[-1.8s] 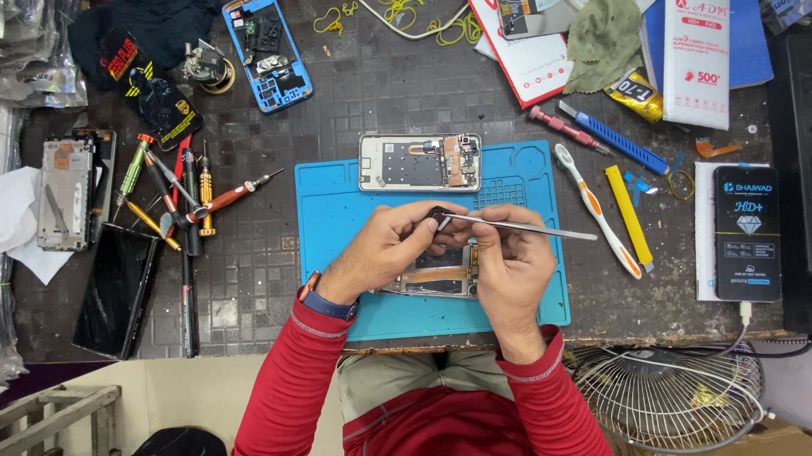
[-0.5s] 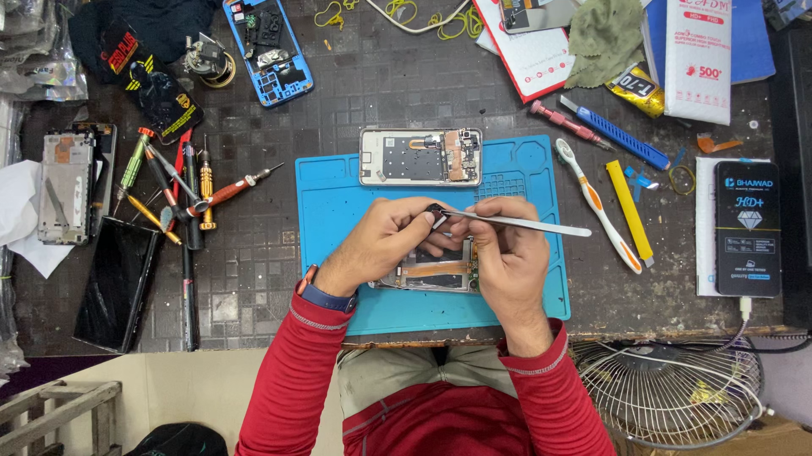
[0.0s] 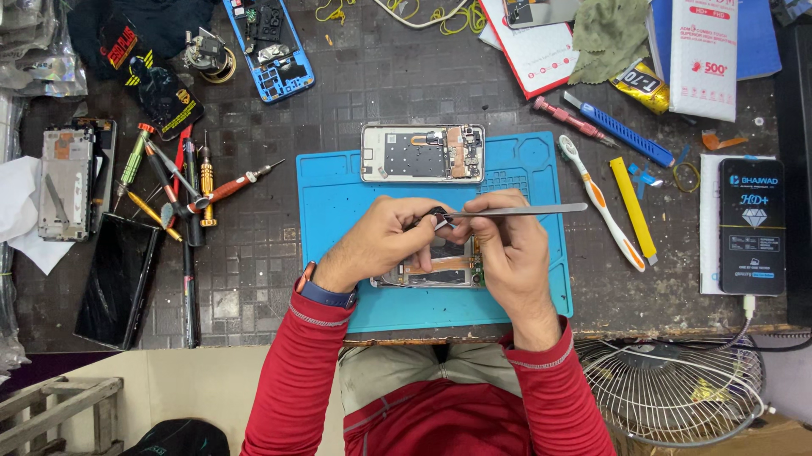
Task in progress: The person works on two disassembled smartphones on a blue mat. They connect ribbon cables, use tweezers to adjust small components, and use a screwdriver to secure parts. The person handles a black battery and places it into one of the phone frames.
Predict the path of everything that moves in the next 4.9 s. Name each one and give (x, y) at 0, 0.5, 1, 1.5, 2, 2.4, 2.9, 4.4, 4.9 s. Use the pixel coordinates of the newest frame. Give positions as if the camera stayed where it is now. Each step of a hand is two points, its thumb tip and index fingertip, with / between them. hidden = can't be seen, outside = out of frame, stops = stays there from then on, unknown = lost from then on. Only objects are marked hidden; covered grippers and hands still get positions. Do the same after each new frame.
metal tweezers: (518, 210) (519, 208) (522, 199) (519, 137) (464, 125) (517, 101) (553, 179) (589, 178) (589, 178)
small black phone module: (435, 217) (436, 218) (436, 216) (374, 171) (355, 161) (375, 174) (428, 216) (447, 252) (451, 257)
left hand: (436, 218)/(458, 224) (437, 220)/(459, 224) (437, 220)/(460, 224) (384, 169)/(403, 167) (363, 157)/(381, 154) (370, 163)/(395, 152) (426, 223)/(436, 219) (449, 275)/(435, 231) (437, 250)/(438, 236)
right hand: (475, 215)/(473, 205) (476, 214)/(472, 206) (480, 212)/(476, 202) (475, 155)/(476, 148) (448, 138)/(450, 124) (516, 148)/(506, 134) (544, 212)/(565, 193) (455, 284)/(458, 255) (502, 270)/(497, 250)

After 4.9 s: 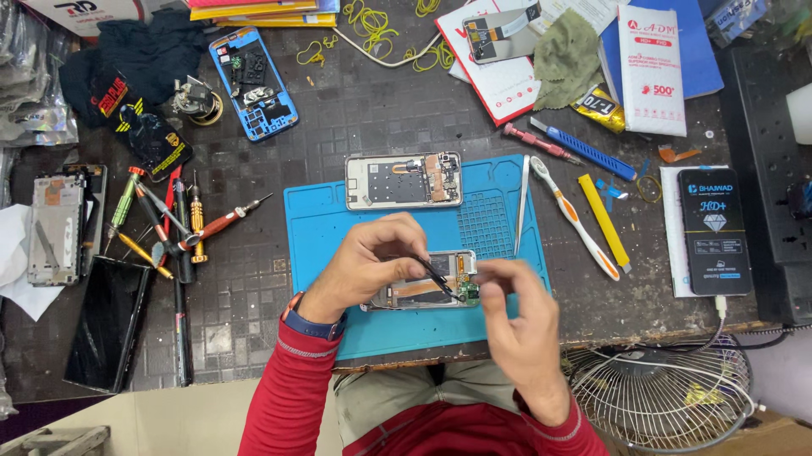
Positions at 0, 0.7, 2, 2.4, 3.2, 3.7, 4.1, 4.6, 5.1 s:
small black phone module: (435, 277) (433, 288) (439, 286) (445, 297) (446, 281) (451, 286) (474, 289) (487, 282) (484, 282)
orange and white toothbrush: (574, 217) (575, 208) (594, 205) (488, 282) (553, 241) (579, 228) stops
left hand: (421, 271)/(421, 258) (419, 274)/(426, 260) (424, 275)/(429, 261) (427, 277)/(433, 265) (431, 271)/(435, 256) (439, 276)/(438, 257) (443, 269)/(446, 256) (453, 291)/(462, 267) (452, 293)/(460, 274)
right hand: (483, 286)/(478, 268) (588, 228)/(608, 211) (575, 207)/(593, 206) (486, 290)/(481, 266) (541, 242)/(556, 212) (460, 321)/(467, 290) (486, 319)/(495, 282) (497, 309)/(506, 279) (493, 311)/(502, 280)

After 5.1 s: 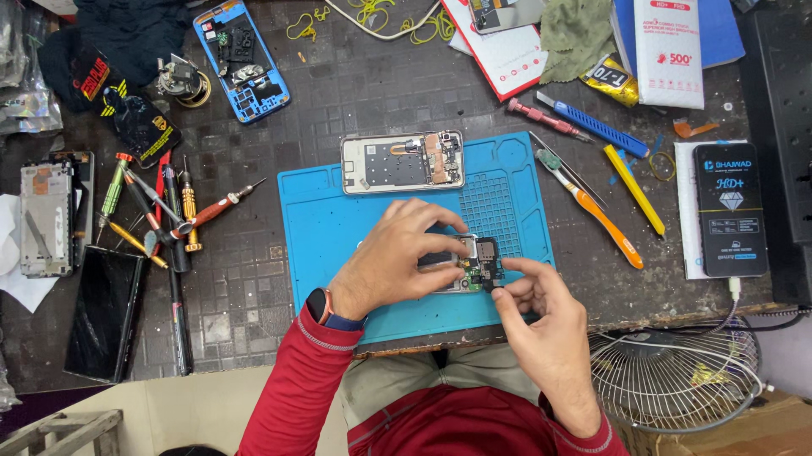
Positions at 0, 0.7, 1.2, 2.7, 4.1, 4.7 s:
small black phone module: (488, 263) (472, 264) (466, 265) (468, 254) (468, 267) hidden
phone frame with orange ribbon cable: (429, 266) (429, 266) (429, 266) (429, 266) (432, 270) (469, 308)
left hand: (455, 275)/(463, 256) (450, 274)/(453, 266) (448, 271)/(453, 262) (466, 261)/(463, 245) (446, 298)/(451, 236) (464, 314)/(467, 294)
right hand: (497, 293)/(507, 262) (480, 294)/(489, 262) (472, 293)/(479, 265) (454, 323)/(479, 280) (476, 305)/(492, 277) (491, 321)/(505, 315)

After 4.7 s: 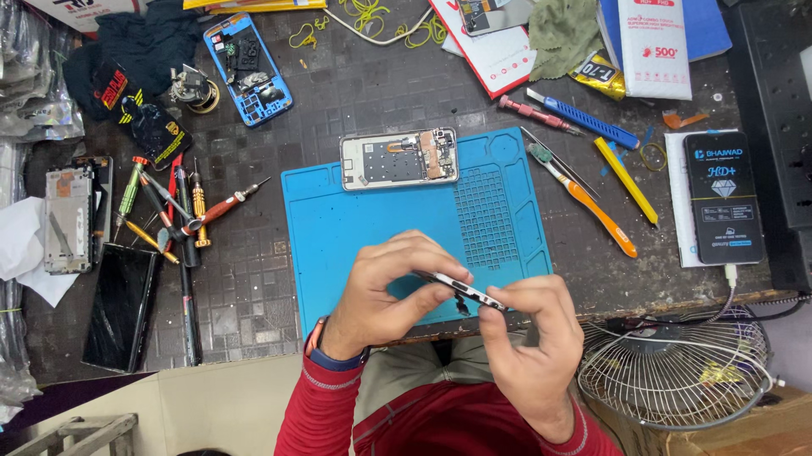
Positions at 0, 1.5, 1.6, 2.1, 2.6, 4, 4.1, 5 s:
phone frame with orange ribbon cable: (462, 290) (464, 320) (459, 320) (459, 304) (463, 306) (498, 336) (500, 335) (497, 314)
left hand: (455, 294)/(457, 274) (456, 279)/(461, 247) (457, 273)/(459, 244) (466, 266)/(469, 235) (472, 270)/(473, 238) (512, 342)/(497, 316) (511, 346)/(501, 316) (509, 320)/(509, 286)
right hand: (484, 304)/(497, 296) (496, 286)/(502, 270) (493, 282)/(496, 266) (500, 257)/(494, 255) (503, 258)/(500, 258) (531, 346)/(527, 321) (537, 349)/(533, 322) (525, 313)/(530, 294)

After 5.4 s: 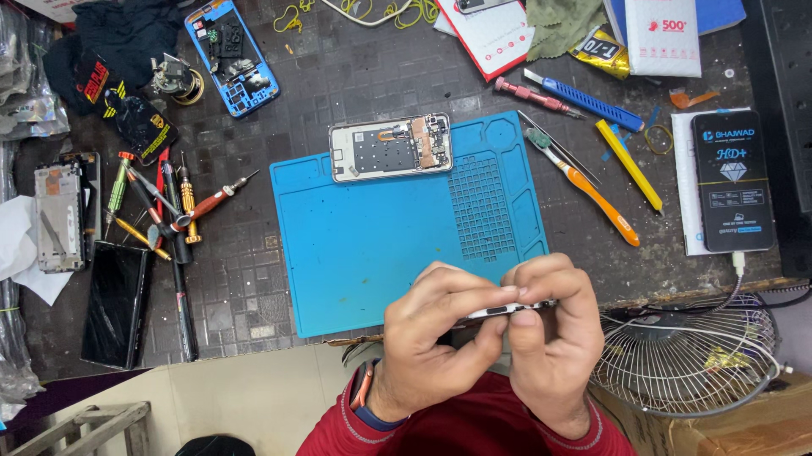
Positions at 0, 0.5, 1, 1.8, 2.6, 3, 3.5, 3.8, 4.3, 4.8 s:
small black phone module: hidden (482, 286) (467, 248) (473, 243) stops
phone frame with orange ribbon cable: (492, 313) (477, 294) (435, 272) (429, 260) stops
pink screwdriver: (538, 99) (538, 99) (538, 99) (538, 99) (538, 99) (538, 99) (538, 99) (538, 99) (535, 100) (519, 79)
left hand: (499, 316)/(505, 289) (487, 295)/(484, 240) (461, 251)/(458, 218) (466, 243)/(470, 210) (344, 2)/(336, 2) outside (654, 425)/(619, 410) (617, 449)/(605, 441) (500, 277)/(505, 274) (340, 110)/(342, 115)
right hand: (514, 306)/(525, 296) (510, 281)/(516, 273) (489, 247)/(481, 237) (522, 221)/(518, 215) (332, 435)/(347, 430) (401, 380)/(421, 402) outside outside (557, 107)/(566, 91) (523, 85)/(528, 70)

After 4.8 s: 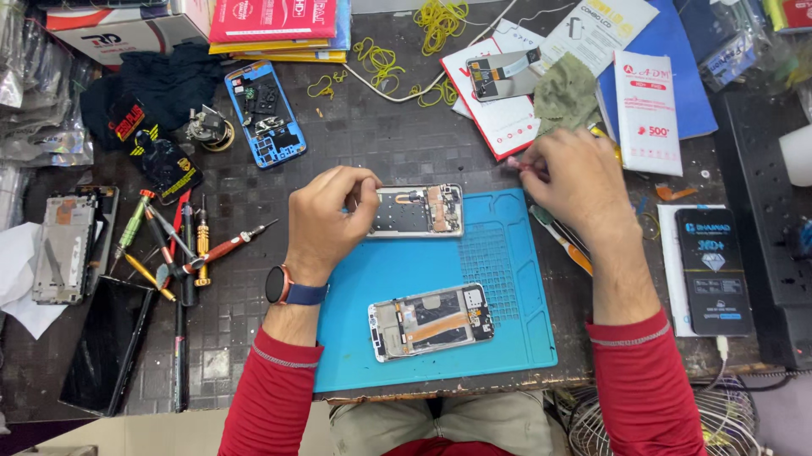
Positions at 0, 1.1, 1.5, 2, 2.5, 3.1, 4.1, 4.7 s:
pink screwdriver: (524, 165) (446, 185) (447, 185) (553, 184) (569, 289) (556, 285) (552, 290) (509, 306)
left hand: (371, 180)/(371, 184) (390, 186)/(386, 188) (393, 191)/(389, 191) (453, 257)/(445, 248) (476, 328)/(480, 315) (479, 333)/(467, 311) (476, 322)/(467, 313) (471, 323)/(466, 313)
right hand: (528, 170)/(533, 159) (436, 196)/(454, 167) (435, 197)/(451, 167) (528, 193)/(597, 162) (545, 289)/(608, 268) (535, 289)/(591, 261) (529, 299)/(582, 268) (502, 315)/(518, 291)

